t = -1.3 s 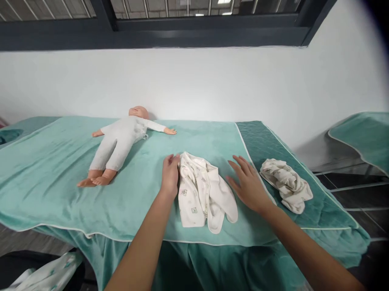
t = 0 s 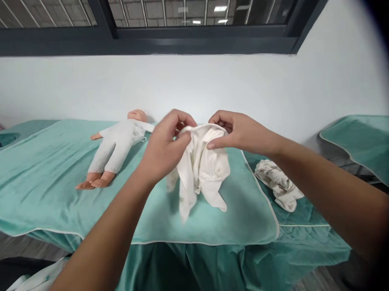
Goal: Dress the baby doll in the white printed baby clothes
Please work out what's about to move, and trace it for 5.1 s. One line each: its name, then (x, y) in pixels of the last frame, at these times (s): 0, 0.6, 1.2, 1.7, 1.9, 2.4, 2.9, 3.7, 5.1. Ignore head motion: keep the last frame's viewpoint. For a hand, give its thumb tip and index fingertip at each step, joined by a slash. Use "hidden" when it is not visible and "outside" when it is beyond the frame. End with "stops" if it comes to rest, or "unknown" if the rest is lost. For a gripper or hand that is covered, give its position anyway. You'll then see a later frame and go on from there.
white printed baby shirt: (201, 162) (215, 152) (197, 174) (194, 172) (196, 164) (195, 158) (195, 158) (195, 158) (202, 157)
left hand: (191, 135)/(194, 129) (160, 131)/(162, 127) (166, 152)/(163, 148) (184, 154)/(180, 148) (186, 149)/(181, 141) (188, 144)/(182, 139) (187, 153)/(178, 146) (183, 178)/(179, 167) (158, 175)/(161, 166)
right hand: (207, 145)/(209, 133) (262, 133)/(250, 131) (228, 152)/(221, 146) (203, 157)/(207, 147) (205, 152)/(207, 142) (201, 146)/(207, 138) (200, 156)/(206, 147) (210, 186)/(214, 170) (182, 142)/(181, 140)

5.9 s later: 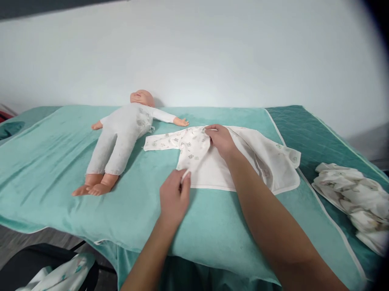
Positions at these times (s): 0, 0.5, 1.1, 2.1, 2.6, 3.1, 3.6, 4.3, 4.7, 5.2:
white printed baby shirt: (216, 163) (224, 153) (222, 156) (221, 156) (218, 156) (223, 157) (223, 157) (223, 157) (223, 157) (216, 157)
left hand: (184, 175)/(186, 174) (177, 175)/(179, 172) (186, 175)/(187, 171) (193, 178)/(194, 177) (192, 176)/(192, 176) (192, 176)/(193, 175) (191, 176)/(192, 175) (190, 174)/(192, 170) (190, 147)/(186, 142) (179, 135)/(179, 134)
right hand: (205, 131)/(203, 127) (180, 146)/(180, 136) (253, 135)/(250, 128) (274, 141)/(280, 142) (298, 132)/(300, 136) (264, 143)/(257, 134) (248, 150)/(245, 137) (265, 142)/(256, 133) (227, 158)/(222, 145) (227, 152)/(230, 142)

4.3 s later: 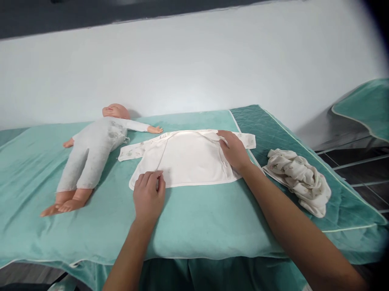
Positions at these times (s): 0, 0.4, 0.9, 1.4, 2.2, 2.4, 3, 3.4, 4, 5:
white printed baby shirt: (190, 158) (190, 158) (180, 159) (176, 161) (176, 161) (176, 161) (176, 161) (176, 161) (176, 161) (162, 166)
baby doll: (96, 141) (96, 141) (96, 141) (96, 141) (96, 141) (96, 141) (100, 147) (141, 137) (188, 146) (194, 156)
left hand: (161, 178)/(163, 174) (163, 154)/(160, 149) (151, 144)/(152, 143) (161, 152)/(165, 147) (175, 158)/(173, 148) (140, 171)/(145, 160) (78, 151)/(92, 157) (120, 142)/(138, 146) (174, 153)/(178, 152) (143, 148)/(144, 148)
right hand: (223, 141)/(216, 134) (193, 158)/(190, 148) (196, 153)/(199, 144) (196, 150)/(200, 143) (192, 156)/(194, 146) (163, 159)/(164, 149) (104, 117)/(115, 117) (141, 106)/(154, 104) unknown

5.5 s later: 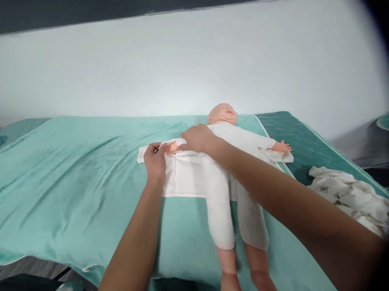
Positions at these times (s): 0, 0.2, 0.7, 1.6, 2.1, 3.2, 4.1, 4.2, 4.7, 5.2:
white printed baby shirt: (188, 174) (190, 177) (190, 171) (278, 165) (206, 166) (252, 175) (251, 156) (252, 157) (257, 152) (232, 140)
baby doll: (226, 158) (226, 154) (227, 157) (210, 152) (215, 153) (211, 159) (210, 162) (209, 162) (210, 163) (207, 162)
left hand: (167, 144)/(165, 146) (178, 146)/(179, 148) (172, 148)/(172, 150) (200, 122)/(199, 125) (205, 130)/(208, 130) (241, 136)/(248, 129) (239, 139)/(244, 136) (238, 139)/(243, 137) (240, 142)/(237, 133) (234, 122)/(230, 120)
right hand: (180, 147)/(188, 144) (180, 144)/(184, 142) (248, 132)/(246, 135) (229, 142)/(228, 132) (227, 144)/(225, 135) (248, 150)/(236, 144) (287, 126)/(298, 136) (293, 122)/(300, 134) (273, 132)/(266, 125) (242, 165)/(228, 139)

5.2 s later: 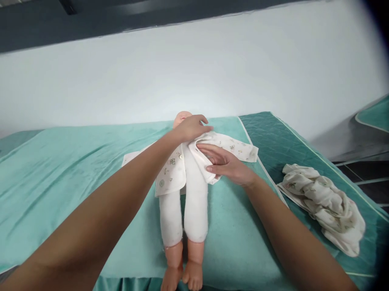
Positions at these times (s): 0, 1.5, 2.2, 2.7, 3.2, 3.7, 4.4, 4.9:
white printed baby shirt: (204, 145) (190, 154) (187, 157) (187, 157) (187, 159) stops
left hand: (208, 128)/(207, 126) (179, 127)/(182, 125) (171, 162)/(174, 153) (164, 198)/(166, 192) (159, 197)/(160, 198) (156, 199)/(160, 188) (147, 195)/(150, 197) (165, 157)/(171, 154)
right hand: (207, 169)/(198, 145) (205, 174)/(199, 168) (209, 173)/(210, 172) (217, 184)/(214, 178) (227, 189)/(221, 174) (223, 192)/(204, 177) (224, 168)/(223, 160) (214, 149)/(210, 148)

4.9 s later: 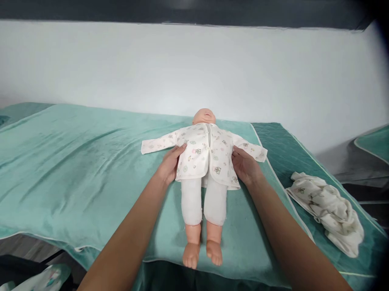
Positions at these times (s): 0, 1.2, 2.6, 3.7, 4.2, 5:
white printed baby shirt: (207, 152) (211, 147) (213, 141) (241, 157) stops
baby doll: (205, 162) (213, 154) stops
white printed baby pants: (328, 209) (328, 209) (328, 209) (328, 209) (331, 193) hidden
left hand: (187, 145)/(191, 145) (146, 138)/(142, 133) (196, 158)/(197, 157) (167, 170)/(159, 167) (191, 197)/(190, 192) unknown
right hand: (234, 146)/(228, 145) (273, 152)/(281, 146) (231, 170)/(226, 164) (274, 203)/(278, 195) (329, 209)/(345, 196) unknown

